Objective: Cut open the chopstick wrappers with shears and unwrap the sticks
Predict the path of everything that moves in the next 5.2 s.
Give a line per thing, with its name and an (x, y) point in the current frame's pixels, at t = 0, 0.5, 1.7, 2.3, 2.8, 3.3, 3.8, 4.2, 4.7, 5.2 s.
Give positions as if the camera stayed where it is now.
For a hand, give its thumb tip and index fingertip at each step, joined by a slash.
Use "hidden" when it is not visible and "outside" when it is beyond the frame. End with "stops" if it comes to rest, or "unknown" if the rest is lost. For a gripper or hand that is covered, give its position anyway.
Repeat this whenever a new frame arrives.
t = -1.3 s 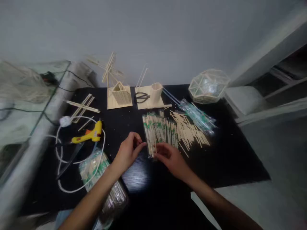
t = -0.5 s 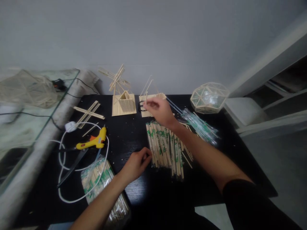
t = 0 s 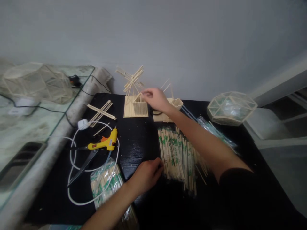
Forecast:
narrow slotted wooden stick piece: hidden hidden hidden hidden hidden hidden hidden (187, 143) (178, 155) (170, 152)
left hand: (161, 169)/(163, 170) (161, 165)/(158, 170) (163, 163)/(160, 170) (162, 165)/(161, 170) (167, 170)/(166, 181) (161, 164)/(163, 169) (161, 163)/(162, 169) (161, 166)/(166, 164) (167, 172)/(169, 170) (164, 171)/(170, 169)
right hand: (142, 97)/(140, 94) (167, 144)/(165, 142) (174, 159)/(177, 156) (164, 167)/(169, 163) (167, 171)/(167, 168) (179, 153)/(183, 154) (181, 155)/(180, 147) (185, 157)/(185, 154) (180, 167)/(180, 150) (173, 168)/(175, 172)

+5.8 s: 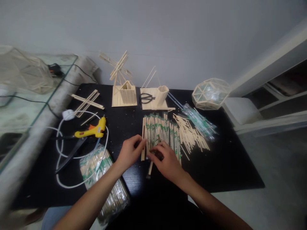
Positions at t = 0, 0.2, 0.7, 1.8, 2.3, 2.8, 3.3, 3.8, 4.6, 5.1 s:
black shears: (78, 147) (78, 147) (78, 147) (78, 147) (81, 140) (79, 136) (75, 130) (152, 114) (151, 118) (154, 124)
yellow hot glue gun: hidden hidden (98, 128) (120, 117) stops
narrow slotted wooden stick piece: (143, 139) (137, 135) (137, 119) stops
short wooden stick: hidden hidden hidden hidden hidden (190, 143) (182, 137) (171, 112) (160, 120) (159, 119)
left hand: (145, 139)/(143, 147) (139, 135)/(136, 142) (90, 134)/(90, 126) (115, 123)/(114, 121) (86, 139)/(77, 129) unknown
right hand: (149, 154)/(150, 154) (157, 149)/(154, 149) (173, 147)/(170, 146) (186, 151)/(185, 154) (186, 145)/(186, 147) (189, 145)/(188, 138) (180, 140)/(180, 135) (172, 110)/(174, 110) (159, 118)/(157, 118) (162, 124)/(156, 112)

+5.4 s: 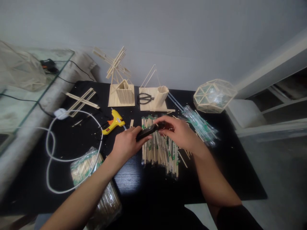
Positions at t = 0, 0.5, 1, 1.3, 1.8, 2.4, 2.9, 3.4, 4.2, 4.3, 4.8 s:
black shears: (150, 130) (150, 132) (151, 132) (150, 130) (146, 126) (145, 125) (146, 126) (151, 136) (148, 138) (148, 137) (150, 136)
short wooden stick: hidden hidden hidden (156, 126) (153, 123) (152, 123) (152, 124) (154, 136) (151, 134) (152, 133) (157, 133)
left hand: (149, 136)/(139, 137) (150, 134)/(138, 143) (150, 134)/(137, 142) (149, 133)/(137, 140) (143, 129)/(137, 135) (141, 128)/(138, 130) (142, 130)/(139, 131) (150, 139)/(146, 133) (138, 139)/(150, 131) (138, 138)/(150, 130) (140, 139)/(143, 135)
right hand: (159, 132)/(154, 125) (160, 135)/(155, 129) (159, 135)/(155, 128) (158, 133)/(158, 121) (154, 128)/(155, 128) (154, 125)/(151, 128) (153, 127)/(157, 136) (168, 127)/(154, 132) (152, 134)/(159, 137) (152, 133)/(160, 137) (159, 116)/(145, 128)

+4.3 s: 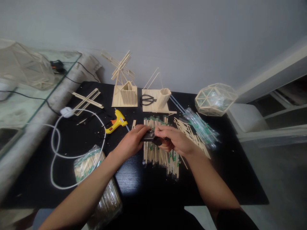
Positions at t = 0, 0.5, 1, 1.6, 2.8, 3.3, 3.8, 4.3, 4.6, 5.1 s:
black shears: (151, 137) (152, 136) (148, 128) stops
short wooden stick: (154, 132) (159, 133) (154, 125) (154, 126) (155, 127) (155, 128) (154, 128) (155, 129) (155, 130) (154, 127)
left hand: (140, 138)/(152, 131) (142, 139)/(145, 136) (144, 133)/(140, 134) (145, 133)/(143, 131) (145, 133)/(143, 130) (145, 133)/(143, 130) (144, 133)/(143, 130) (144, 135)/(143, 132) (143, 135)/(142, 133) (143, 134)/(139, 137)
right hand: (155, 133)/(162, 137) (162, 117)/(148, 128) (155, 131)/(154, 130) (155, 131)/(156, 131) (156, 130)/(156, 132) (156, 131)/(156, 131) (156, 131)/(156, 132) (155, 133)/(158, 137) (155, 135)/(159, 138) (155, 133)/(158, 135)

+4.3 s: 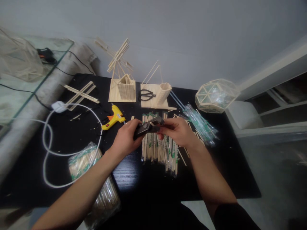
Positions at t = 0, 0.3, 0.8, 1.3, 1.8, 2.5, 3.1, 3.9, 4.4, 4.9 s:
black shears: (148, 127) (148, 127) (147, 126) (149, 131) (149, 133) (152, 135) (152, 134) (149, 134) (148, 132) (151, 130)
short wooden stick: (154, 126) (154, 127) (154, 124) (157, 127) (158, 131) (161, 135) (162, 135) (154, 131) (154, 127) (159, 128)
left hand: (142, 131)/(142, 128) (142, 132)/(141, 130) (141, 131)/(137, 134) (148, 135)/(139, 137) (152, 136)/(141, 139) (151, 135)/(141, 143) (151, 135)/(141, 140) (140, 135)/(148, 128) (137, 134)/(150, 125) (140, 135)/(141, 132)
right hand: (155, 130)/(158, 135) (155, 132)/(158, 135) (154, 130)/(157, 133) (158, 133)/(155, 119) (156, 127)/(157, 129) (159, 124)/(157, 131) (158, 124)/(157, 132) (154, 129)/(160, 133) (153, 125)/(161, 132) (162, 113)/(149, 122)

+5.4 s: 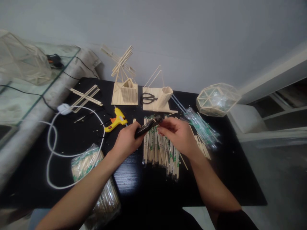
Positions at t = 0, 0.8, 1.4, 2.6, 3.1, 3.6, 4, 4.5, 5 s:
black shears: (148, 127) (147, 127) (148, 127) (145, 125) (117, 113) (120, 113) (122, 110) (145, 123) (153, 132)
short wooden stick: (156, 123) (154, 125) (154, 126) (156, 128) (158, 126) (138, 140) (138, 140) hidden hidden
short wooden stick: hidden hidden hidden hidden hidden hidden hidden (162, 112) (165, 127)
left hand: (145, 131)/(140, 133) (144, 131)/(141, 130) (143, 132)/(141, 130) (142, 131)/(134, 135) (128, 114)/(125, 126) (119, 113)/(127, 118) (121, 112)/(129, 115) (143, 129)/(140, 127) (142, 138)/(148, 128)
right hand: (156, 129)/(157, 125) (155, 127)/(156, 130) (155, 128)/(155, 131) (156, 128)/(155, 129) (158, 131)/(157, 125) (142, 127)/(140, 128) (151, 114)/(146, 115) (164, 110)/(164, 104) (170, 131)/(162, 123)

